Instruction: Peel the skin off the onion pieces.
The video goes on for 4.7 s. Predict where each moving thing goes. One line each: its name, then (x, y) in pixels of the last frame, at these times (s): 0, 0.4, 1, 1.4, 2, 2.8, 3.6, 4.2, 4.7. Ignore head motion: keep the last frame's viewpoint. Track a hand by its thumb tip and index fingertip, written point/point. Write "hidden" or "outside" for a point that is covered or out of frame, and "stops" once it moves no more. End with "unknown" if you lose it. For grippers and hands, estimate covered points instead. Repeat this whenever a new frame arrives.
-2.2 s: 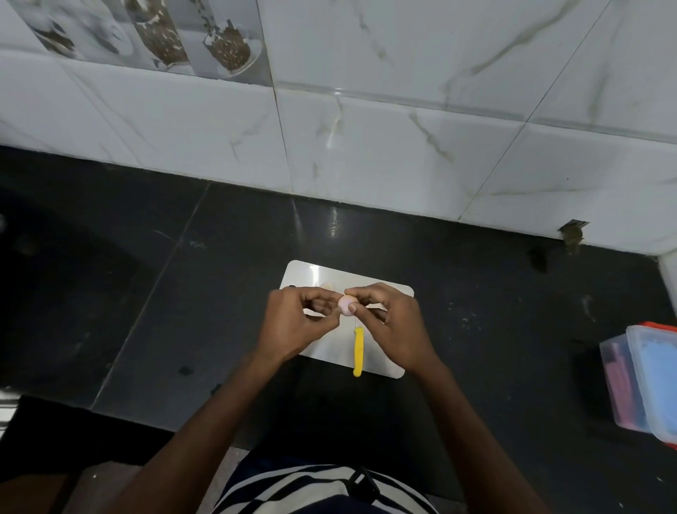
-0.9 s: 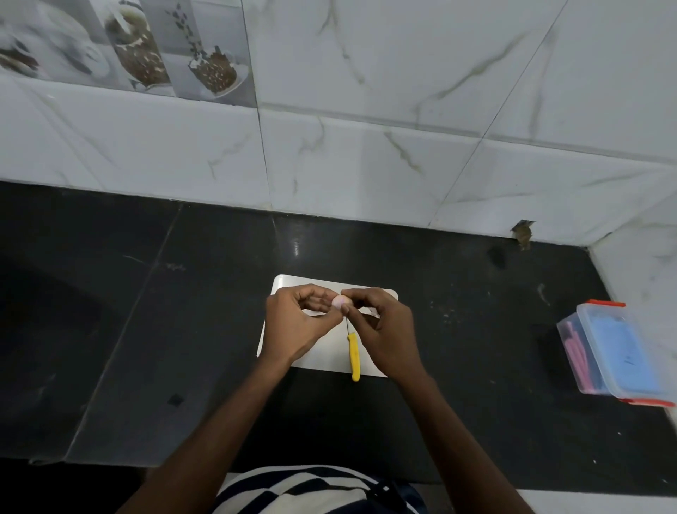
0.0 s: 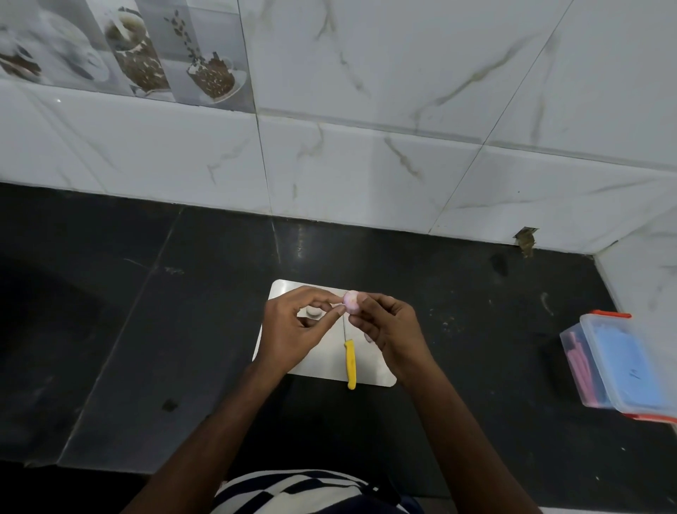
left hand: (340, 306)/(338, 299) (343, 312)/(337, 310) (332, 304)/(328, 301) (336, 311)/(329, 291) (340, 300)/(334, 294) (336, 304)/(333, 289) (332, 305)/(330, 286) (329, 310)/(328, 308) (335, 306)/(334, 298)
right hand: (361, 295)/(352, 296) (354, 303)/(345, 308) (349, 300)/(346, 303) (343, 302)/(344, 289) (342, 302)/(355, 293) (340, 306)/(351, 297) (338, 309)/(348, 297) (333, 317)/(342, 302) (336, 314)/(347, 300)

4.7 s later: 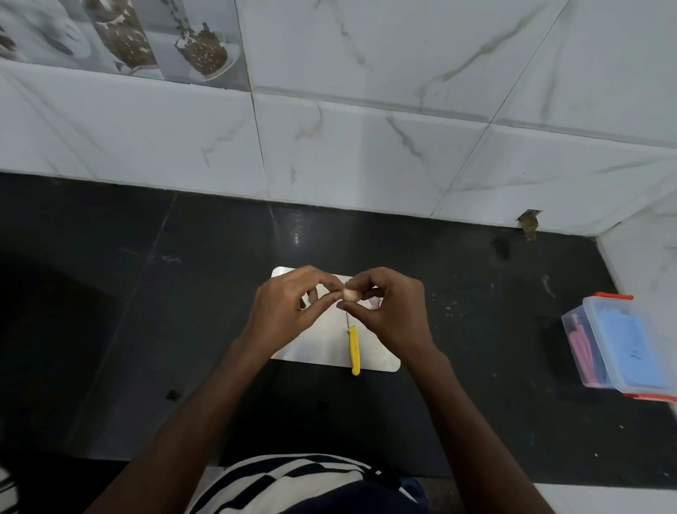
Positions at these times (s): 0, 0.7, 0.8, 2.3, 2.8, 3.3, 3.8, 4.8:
pink-purple onion piece: (351, 295) (350, 294) (351, 293) (358, 277) (349, 282) stops
left hand: (340, 294)/(339, 286) (334, 292)/(330, 291) (335, 297)/(332, 294) (340, 287)/(334, 266) (351, 287)/(344, 276) (328, 279)/(330, 277) (330, 282)/(327, 259) (339, 287)/(335, 289)
right hand: (342, 302)/(352, 287) (341, 301)/(350, 290) (342, 297)/(350, 289) (350, 288)/(362, 268) (342, 293)/(347, 273) (337, 300)/(346, 281) (341, 295)/(345, 273) (342, 296)/(346, 277)

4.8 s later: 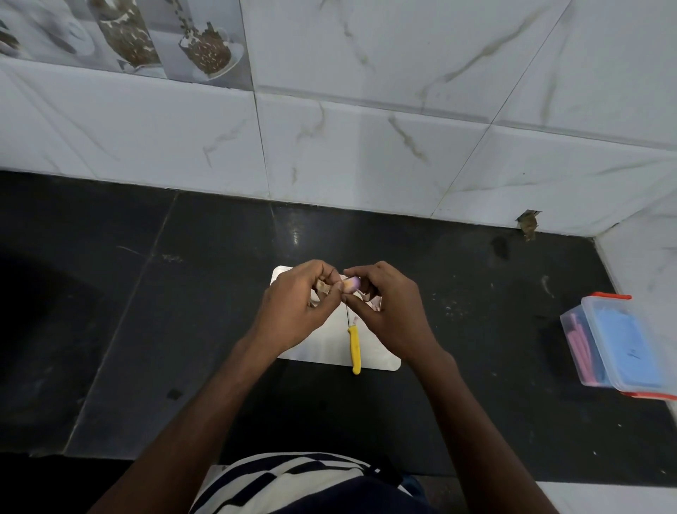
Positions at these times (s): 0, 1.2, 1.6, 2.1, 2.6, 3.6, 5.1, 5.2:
pink-purple onion piece: (350, 284) (352, 294) (357, 286) (360, 287) (364, 290) (365, 290) (403, 287) (407, 291)
left hand: (341, 285)/(337, 287) (337, 284)/(339, 284) (333, 274)/(335, 273) (344, 281)/(349, 262) (351, 293)/(348, 288) (350, 297)/(343, 286) (365, 294)/(365, 294) (373, 295)/(371, 295)
right hand: (344, 294)/(348, 275) (357, 290)/(345, 282) (366, 283)/(353, 278) (367, 278)/(352, 287) (368, 278)/(358, 292) (369, 285)/(353, 294) (409, 284)/(404, 283) (414, 288)/(408, 288)

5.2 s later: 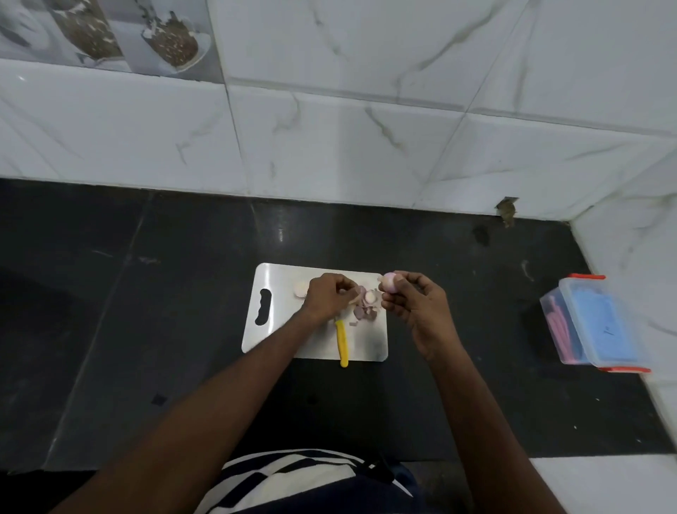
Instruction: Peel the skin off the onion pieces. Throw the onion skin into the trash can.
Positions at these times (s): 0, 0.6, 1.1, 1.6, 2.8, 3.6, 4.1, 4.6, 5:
pink-purple onion piece: (390, 282) (367, 283) (367, 288) (366, 287) (382, 285) (360, 294) (320, 276) (315, 280) (315, 280)
left hand: (357, 288)/(356, 288) (365, 288)/(361, 273) (364, 295)/(356, 288) (360, 285)/(350, 269) (364, 288)/(371, 268) (360, 293)/(359, 282) (314, 293)/(297, 273) (313, 300)/(308, 288) (324, 299)/(321, 286)
right hand: (397, 279)/(392, 279) (377, 282)/(367, 277) (376, 285)/(369, 280) (376, 281)/(368, 280) (390, 281)/(378, 281) (362, 292)/(354, 294) (323, 281)/(322, 274) (383, 232)/(375, 212) (377, 251)/(372, 252)

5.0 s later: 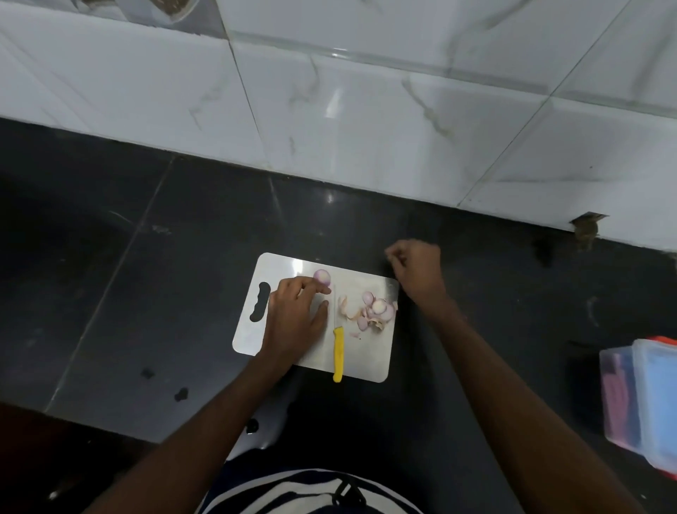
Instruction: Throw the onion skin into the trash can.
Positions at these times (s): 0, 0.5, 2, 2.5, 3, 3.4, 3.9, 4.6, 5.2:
bunch of onion skins: (372, 313) (369, 312) (313, 308) (305, 314) (322, 312) (381, 356) outside outside outside
left hand: (324, 305)/(323, 291) (361, 331)/(352, 306) (313, 298)/(323, 298) (302, 310)/(312, 309) (319, 324)/(334, 325) (383, 402)/(396, 414) outside outside outside
right hand: (398, 258)/(392, 257) (364, 326)/(375, 287) (398, 308)/(393, 299) (360, 322)/(358, 320) (356, 336)/(356, 338) (401, 447)/(400, 437) outside outside outside

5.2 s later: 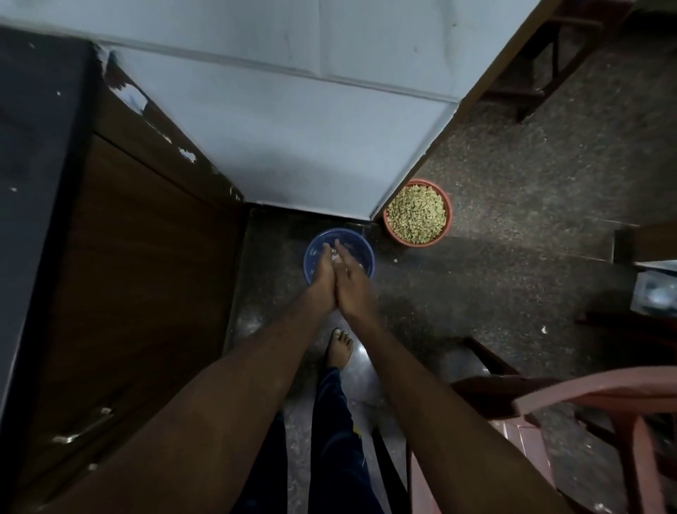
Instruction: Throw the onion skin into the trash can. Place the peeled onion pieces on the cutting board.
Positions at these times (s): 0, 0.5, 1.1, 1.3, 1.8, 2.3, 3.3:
left hand: (334, 243)/(345, 253) (312, 217)/(307, 211) (10, 383)/(18, 367) outside outside outside outside
right hand: (344, 261)/(341, 252) (334, 239)/(346, 244) (61, 353)/(71, 357) outside outside outside outside

